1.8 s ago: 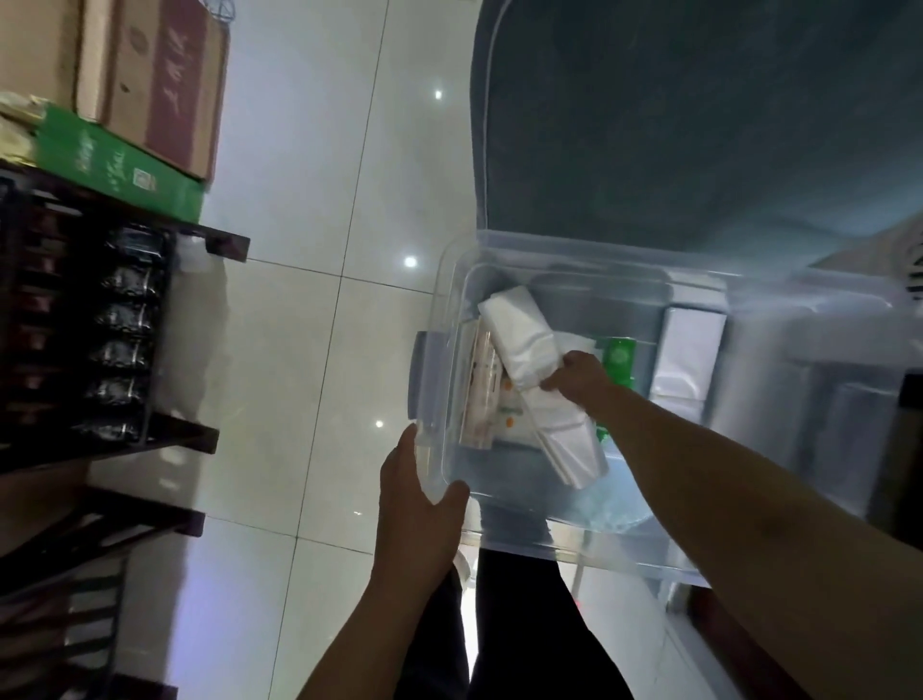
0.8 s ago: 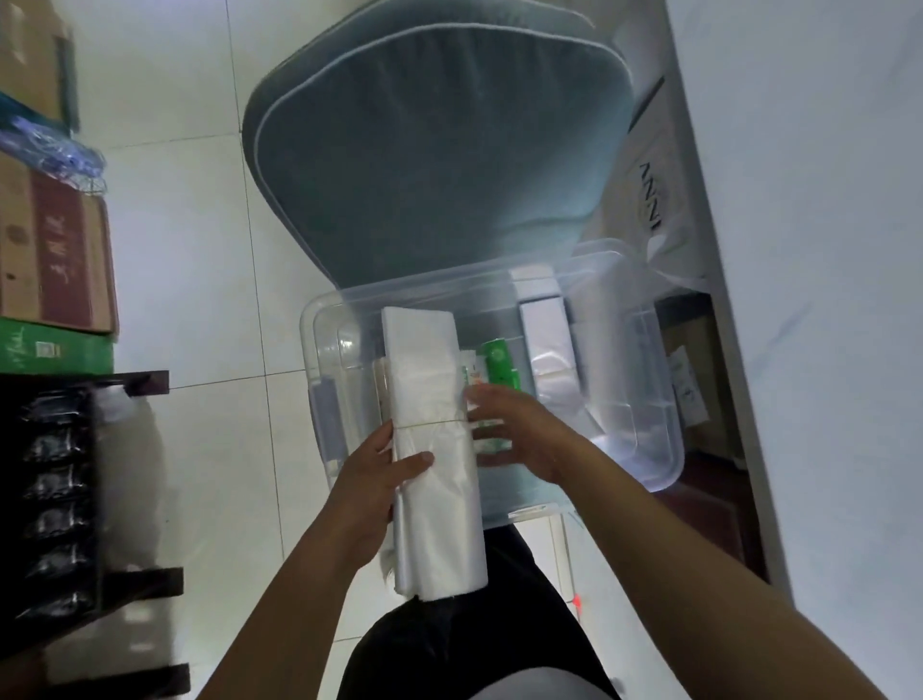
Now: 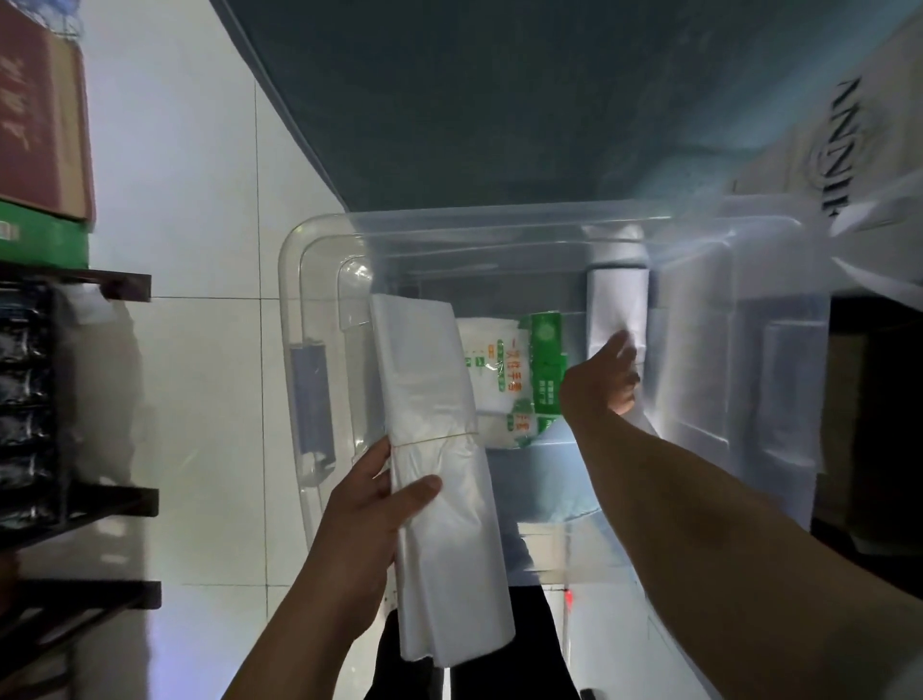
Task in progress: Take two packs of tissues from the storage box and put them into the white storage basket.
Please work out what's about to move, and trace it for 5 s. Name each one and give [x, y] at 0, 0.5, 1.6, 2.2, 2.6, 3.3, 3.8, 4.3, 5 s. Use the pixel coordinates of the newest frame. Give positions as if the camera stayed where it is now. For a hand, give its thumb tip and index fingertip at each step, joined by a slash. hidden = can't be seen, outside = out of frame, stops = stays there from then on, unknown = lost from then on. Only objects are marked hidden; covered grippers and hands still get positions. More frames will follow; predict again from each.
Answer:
white pack with rubber band: [440, 469] [434, 516] hidden hidden hidden outside outside outside hidden
white pack with rubber band: [617, 343] [616, 343] hidden outside outside outside outside outside hidden
left hand: [438, 479]/[429, 430] [431, 549]/[422, 468] unknown
right hand: [589, 378]/[630, 334] [619, 374]/[624, 352] unknown

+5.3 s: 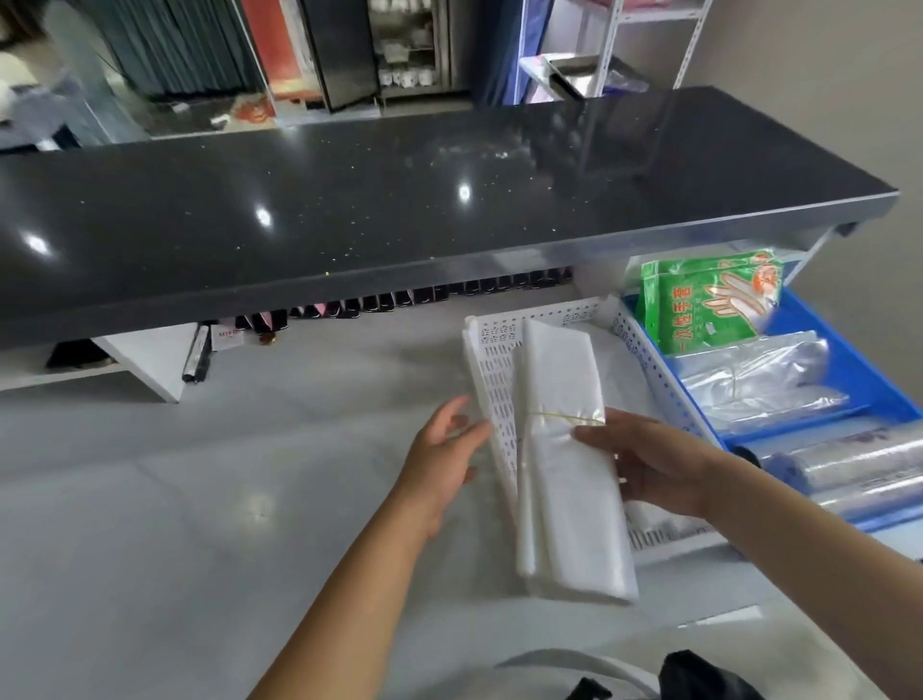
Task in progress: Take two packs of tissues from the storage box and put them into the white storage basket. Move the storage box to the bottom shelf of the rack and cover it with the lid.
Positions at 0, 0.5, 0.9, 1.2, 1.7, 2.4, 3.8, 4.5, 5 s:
white pack with rubber band: [573, 450] [535, 437] [535, 442] [535, 442] [535, 442] hidden hidden hidden hidden
white pack with rubber band: [526, 469] [583, 464] hidden hidden hidden hidden hidden hidden hidden
left hand: [486, 421]/[477, 396] [505, 460]/[498, 410] [505, 460]/[499, 414] [504, 460]/[494, 417] [504, 464]/[480, 439] outside outside outside outside
right hand: [576, 439]/[563, 429] [545, 444]/[555, 434] [548, 446]/[553, 434] [529, 445]/[516, 377] [523, 452]/[510, 397] outside outside outside outside

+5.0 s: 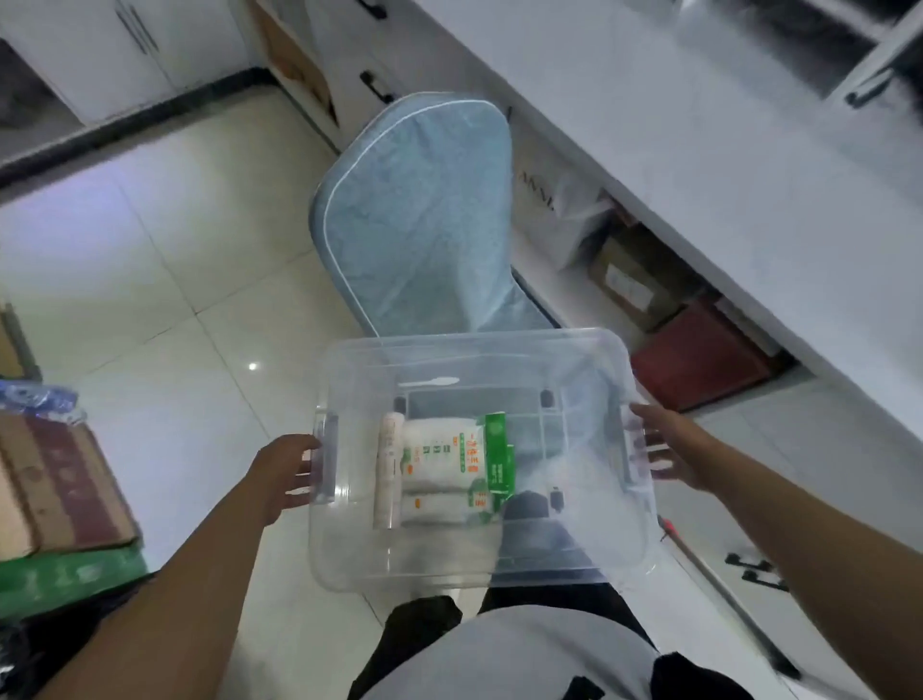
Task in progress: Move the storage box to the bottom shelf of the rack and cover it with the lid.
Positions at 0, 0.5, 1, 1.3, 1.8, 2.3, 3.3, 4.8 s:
clear plastic storage box: [483, 459] [620, 579] outside outside outside outside outside outside
left hand: [321, 447]/[326, 452] [521, 454]/[516, 455] outside outside outside outside outside outside
right hand: [629, 418]/[628, 440] outside outside unknown

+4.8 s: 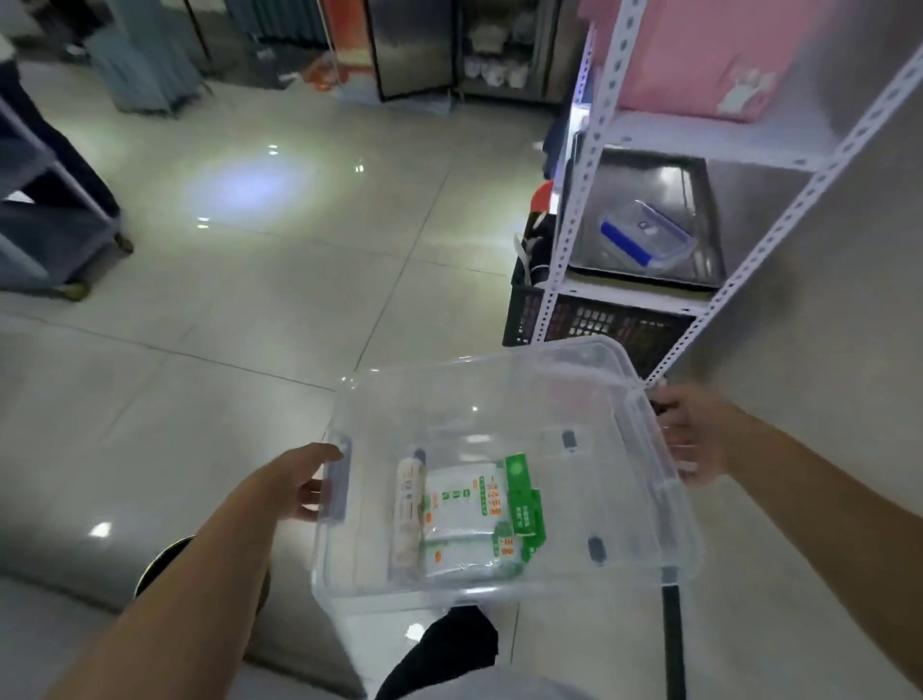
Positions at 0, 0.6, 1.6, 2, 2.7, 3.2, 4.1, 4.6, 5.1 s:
clear plastic storage box: [502, 476] [390, 237] [428, 80] [462, 85] [473, 175] [486, 219] stops
clear plastic lid: hidden hidden hidden hidden [573, 219] [573, 219] [570, 226] [539, 186] [499, 218]
left hand: [342, 470]/[340, 481] [285, 231]/[280, 239] [383, 59]/[384, 68] [440, 58]/[440, 65] [487, 151]/[487, 153] [500, 193]/[502, 196] [483, 195]/[498, 192] [495, 178]/[511, 173] [504, 176]/[509, 179]
right hand: [647, 413]/[652, 436] [480, 182]/[478, 201] [495, 80]/[488, 94] [511, 110]/[505, 105] [472, 195]/[469, 199] [486, 244]/[482, 247] [530, 246]/[541, 247] [511, 206]/[511, 200] [511, 195]/[514, 195]

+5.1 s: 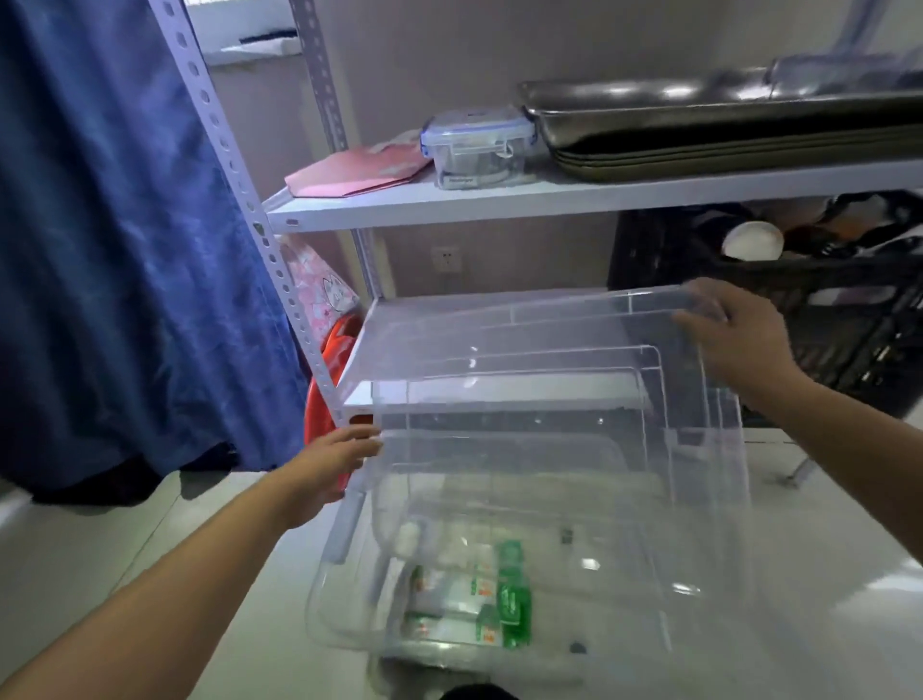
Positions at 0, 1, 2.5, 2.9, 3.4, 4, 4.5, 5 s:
clear plastic storage box: [512, 570] [512, 570] [512, 570] [512, 570] [512, 570] [512, 570] [512, 570] [472, 561]
clear plastic lid: [555, 455] [477, 541] [499, 550] [503, 554] [475, 548] [465, 544] [467, 546] [472, 536]
left hand: [384, 445]/[388, 435] [344, 511]/[344, 487] [348, 526]/[344, 527] [355, 527]/[344, 518] [447, 583]/[450, 535] [450, 583]/[451, 535] [405, 572]/[395, 506] [310, 625]/[326, 578]
right hand: [673, 310]/[670, 305] [623, 540]/[642, 511] [434, 533]/[451, 491] [435, 536]/[453, 494] [488, 520]/[506, 474] [619, 554]/[651, 556] [624, 599]/[640, 588] [645, 651]/[640, 611]

